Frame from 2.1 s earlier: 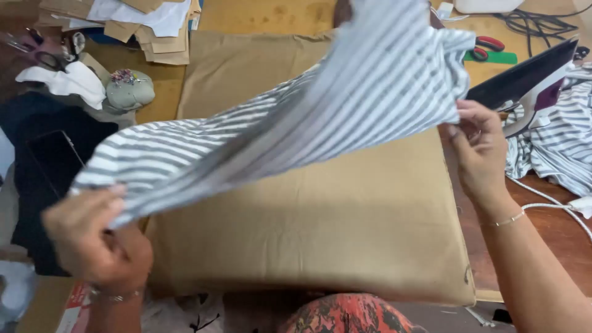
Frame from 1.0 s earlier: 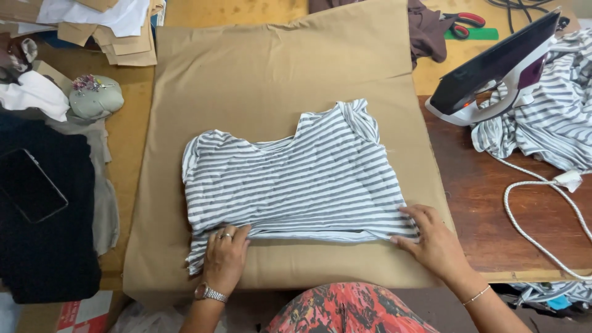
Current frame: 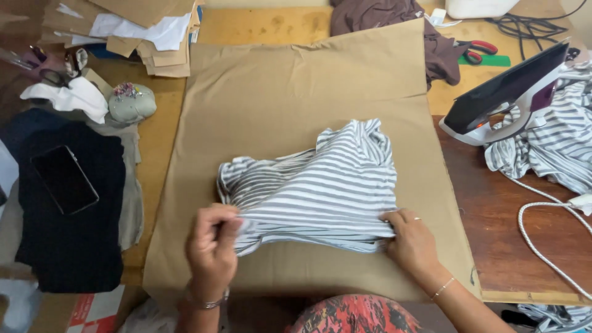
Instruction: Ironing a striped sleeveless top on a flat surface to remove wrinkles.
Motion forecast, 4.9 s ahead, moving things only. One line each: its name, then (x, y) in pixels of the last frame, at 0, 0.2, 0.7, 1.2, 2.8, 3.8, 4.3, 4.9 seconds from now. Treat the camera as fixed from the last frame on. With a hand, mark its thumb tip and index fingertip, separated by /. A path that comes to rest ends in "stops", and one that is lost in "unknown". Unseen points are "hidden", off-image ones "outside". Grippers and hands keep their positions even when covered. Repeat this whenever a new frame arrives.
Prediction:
grey and white striped top: (314, 194) (306, 199) (293, 213) (336, 227) (332, 216) (343, 191) (381, 248) (385, 225)
left hand: (235, 220)/(233, 220) (198, 200)/(199, 200) (385, 211)/(371, 185) (355, 181)/(362, 181) (234, 161)/(252, 162) unknown
right hand: (396, 241)/(383, 219) (416, 213)/(410, 209) (413, 176)/(408, 179) (404, 213)/(402, 190) (482, 182)/(464, 163) (332, 182)/(325, 193) unknown

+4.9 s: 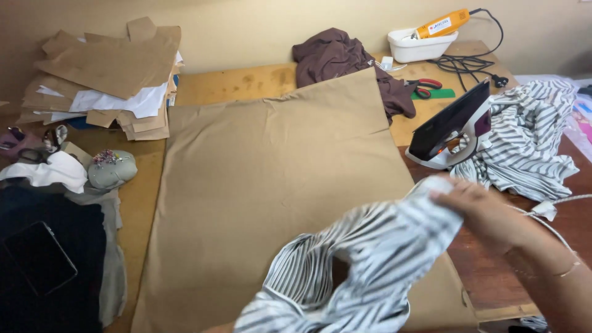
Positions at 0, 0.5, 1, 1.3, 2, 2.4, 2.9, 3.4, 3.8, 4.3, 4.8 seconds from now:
grey and white striped top: (356, 264) (313, 238) (285, 119) (275, 204) (282, 212) (277, 227) (269, 219) (278, 215) (272, 211) (276, 205) (209, 174)
left hand: (231, 228)/(203, 175) (84, 236)/(84, 207) (55, 148)/(48, 135) (158, 227)/(151, 217) (283, 260)/(280, 261) (272, 294)/(266, 296) (330, 229)/(337, 224) (345, 226)/(334, 194) (364, 200)/(359, 198) (290, 161)/(291, 161) (204, 109)/(185, 113)
right hand: (433, 203)/(425, 197) (509, 130)/(504, 135) (493, 79)/(487, 74) (392, 224)/(398, 213) (368, 261)/(376, 260) (366, 253)/(369, 255) (337, 245)/(336, 235) (385, 211)/(383, 213) (366, 224)/(368, 218) (348, 195)/(355, 190) (293, 177)/(294, 172)

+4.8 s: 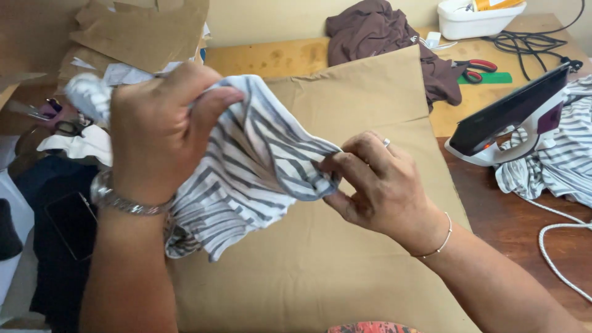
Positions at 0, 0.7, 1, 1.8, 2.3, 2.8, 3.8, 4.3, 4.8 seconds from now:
grey and white striped top: (240, 166) (276, 217) (273, 215) (278, 215) (280, 214) (279, 217) (286, 215) stops
purple and white steam iron: (511, 120) (511, 120) (511, 120) (511, 120) (511, 120) (511, 120) (511, 120) (511, 120) (472, 140)
left hand: (239, 95)/(217, 98) (369, 171)/(358, 170) (371, 185)/(372, 186) (384, 178)/(374, 178) (384, 177)/(376, 175) (385, 173)/(379, 172) (407, 221)/(380, 180) (386, 256)/(376, 222) (322, 287)/(323, 282)
right hand: (330, 173)/(332, 168) (395, 219)/(407, 211) (393, 216)/(396, 212) (397, 218)/(402, 206) (412, 216)/(416, 224) (406, 208)/(416, 217) (422, 223)/(428, 210) (514, 150)/(543, 140) (477, 130)/(496, 146)

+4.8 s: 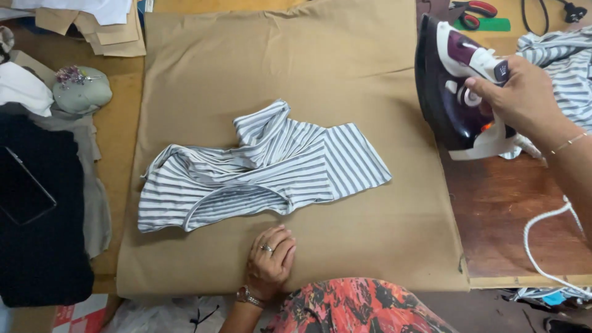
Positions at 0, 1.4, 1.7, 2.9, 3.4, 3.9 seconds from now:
purple and white steam iron: (464, 91) (373, 200) (363, 171) (387, 168) (380, 173) (381, 176)
left hand: (294, 245)/(295, 240) (294, 245)/(294, 242) (295, 243)/(293, 231) (289, 212)/(286, 209) (289, 214)/(285, 212) (291, 215)/(295, 202)
right hand: (471, 79)/(489, 99) (365, 172)/(373, 156) (356, 141)/(365, 130) (371, 147)/(383, 130) (366, 158)/(373, 136) (378, 180)/(362, 158)

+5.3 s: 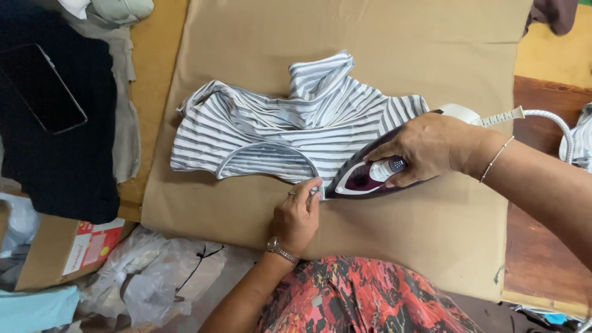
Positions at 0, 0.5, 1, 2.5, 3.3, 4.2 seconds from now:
purple and white steam iron: (393, 162) (416, 164) (443, 166) (461, 189) (427, 155) (554, 33)
left hand: (318, 192)/(320, 178) (325, 195)/(327, 174) (320, 199)/(333, 190) (326, 198)/(334, 193) (328, 204)/(334, 188) (321, 185)/(333, 188)
right hand: (392, 180)/(375, 157) (412, 183)/(393, 154) (439, 158)/(445, 137) (462, 165)/(476, 147) (438, 120)/(458, 124) (556, 45)/outside

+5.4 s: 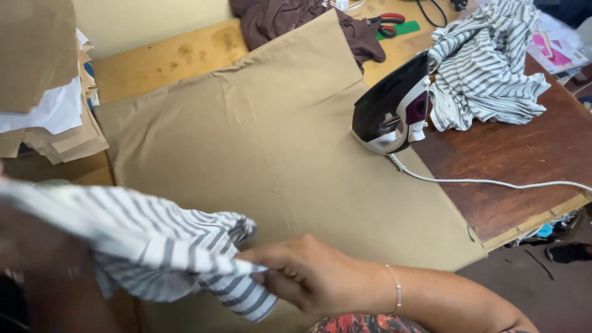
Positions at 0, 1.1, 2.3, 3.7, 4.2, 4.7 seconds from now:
grey and white striped top: (162, 245) (268, 181) (276, 180) (263, 193) stops
purple and white steam iron: (393, 106) (393, 106) (393, 106) (396, 108) (366, 239) (342, 239)
left hand: (16, 184)/(30, 165) (310, 253)/(308, 249) (317, 266)/(303, 265) (268, 315)/(270, 310) outside outside
right hand: (263, 272)/(233, 264) (341, 199)/(348, 198) (362, 222)/(358, 204) (400, 138)/(409, 123) (363, 241)/(371, 222) (336, 251)/(341, 224)

